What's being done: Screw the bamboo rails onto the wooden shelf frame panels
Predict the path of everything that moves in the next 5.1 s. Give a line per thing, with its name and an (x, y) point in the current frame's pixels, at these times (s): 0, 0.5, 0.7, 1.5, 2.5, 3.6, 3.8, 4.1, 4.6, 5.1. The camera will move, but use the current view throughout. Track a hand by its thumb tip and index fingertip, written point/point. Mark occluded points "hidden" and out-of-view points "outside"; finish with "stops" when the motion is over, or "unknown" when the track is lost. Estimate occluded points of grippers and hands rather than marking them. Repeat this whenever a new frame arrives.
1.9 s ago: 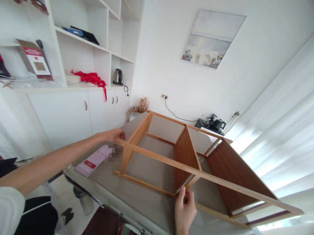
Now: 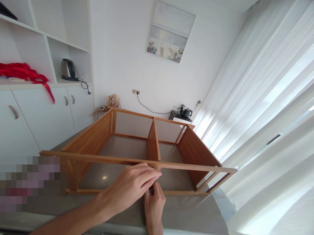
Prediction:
small metal hex key: hidden hidden hidden hidden hidden hidden hidden hidden (173, 189) (163, 171)
left hand: (156, 177)/(162, 177) (157, 177)/(163, 176) (155, 176)/(161, 176) (154, 164)/(155, 166) (156, 165)/(156, 167) (155, 165)/(159, 159) (156, 164)/(161, 158) (157, 162)/(162, 158) stops
right hand: (149, 183)/(149, 189) (149, 185)/(149, 188) (149, 185)/(149, 188) (149, 187)/(149, 191) (149, 186)/(150, 190) (147, 183)/(150, 189) (147, 182)/(150, 189) (146, 183)/(151, 186) (173, 188)/(171, 183) (167, 176)/(164, 172)

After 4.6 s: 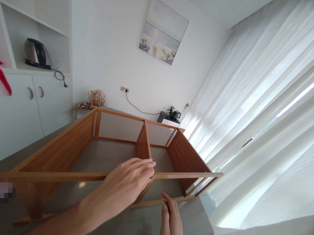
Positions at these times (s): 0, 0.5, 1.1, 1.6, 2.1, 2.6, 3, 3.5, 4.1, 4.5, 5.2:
small metal hex key: (165, 202) (157, 187) (153, 180) stops
left hand: (151, 175)/(155, 172) (149, 175)/(156, 171) (145, 175)/(152, 166) (144, 179)/(153, 171) (145, 177)/(151, 172) (146, 177)/(153, 171) (145, 178)/(152, 171) (146, 177)/(153, 170) stops
right hand: (165, 203)/(162, 195) (161, 193)/(158, 189) (159, 191)/(154, 184) (156, 188)/(154, 184) (154, 190)/(152, 189) (155, 192)/(153, 188) (162, 192)/(155, 184) (165, 192)/(157, 181) (165, 193)/(156, 182) (165, 192)/(156, 181) (168, 192)/(156, 183)

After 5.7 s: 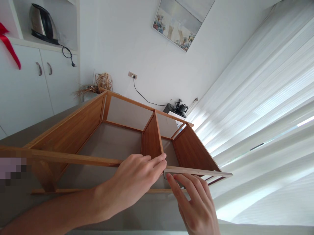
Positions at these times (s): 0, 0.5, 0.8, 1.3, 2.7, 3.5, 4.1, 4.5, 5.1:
right hand: (182, 190)/(169, 177) (180, 190)/(170, 176) (180, 189)/(169, 176) (180, 190)/(170, 177) (166, 187)/(163, 180) (171, 188)/(166, 180) (177, 190)/(168, 177) (171, 185)/(165, 180) (169, 190)/(165, 181)

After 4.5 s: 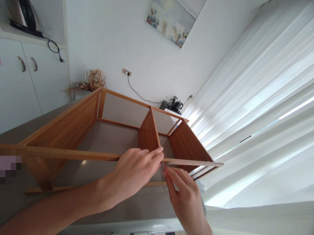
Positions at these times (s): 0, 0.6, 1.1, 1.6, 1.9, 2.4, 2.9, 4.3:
right hand: (169, 175)/(164, 170) (167, 180)/(163, 172) (173, 180)/(167, 168) (175, 178)/(167, 167) (168, 175)/(164, 168) stops

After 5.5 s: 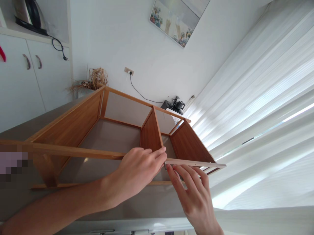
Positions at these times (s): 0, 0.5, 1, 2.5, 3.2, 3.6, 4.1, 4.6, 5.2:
left hand: (159, 162)/(162, 158) (160, 162)/(163, 158) (159, 162)/(161, 158) (162, 164)/(166, 154) stops
right hand: (178, 181)/(169, 167) (178, 177)/(169, 166) (172, 176)/(167, 168) (171, 179)/(165, 171) (179, 178)/(168, 168) stops

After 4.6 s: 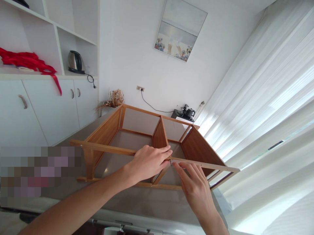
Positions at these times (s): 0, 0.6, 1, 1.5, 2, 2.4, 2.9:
right hand: (184, 173)/(174, 165) (183, 172)/(174, 164) (183, 171)/(173, 164) (176, 173)/(171, 166) (178, 175)/(172, 167) (179, 174)/(173, 164) (181, 176)/(174, 165)

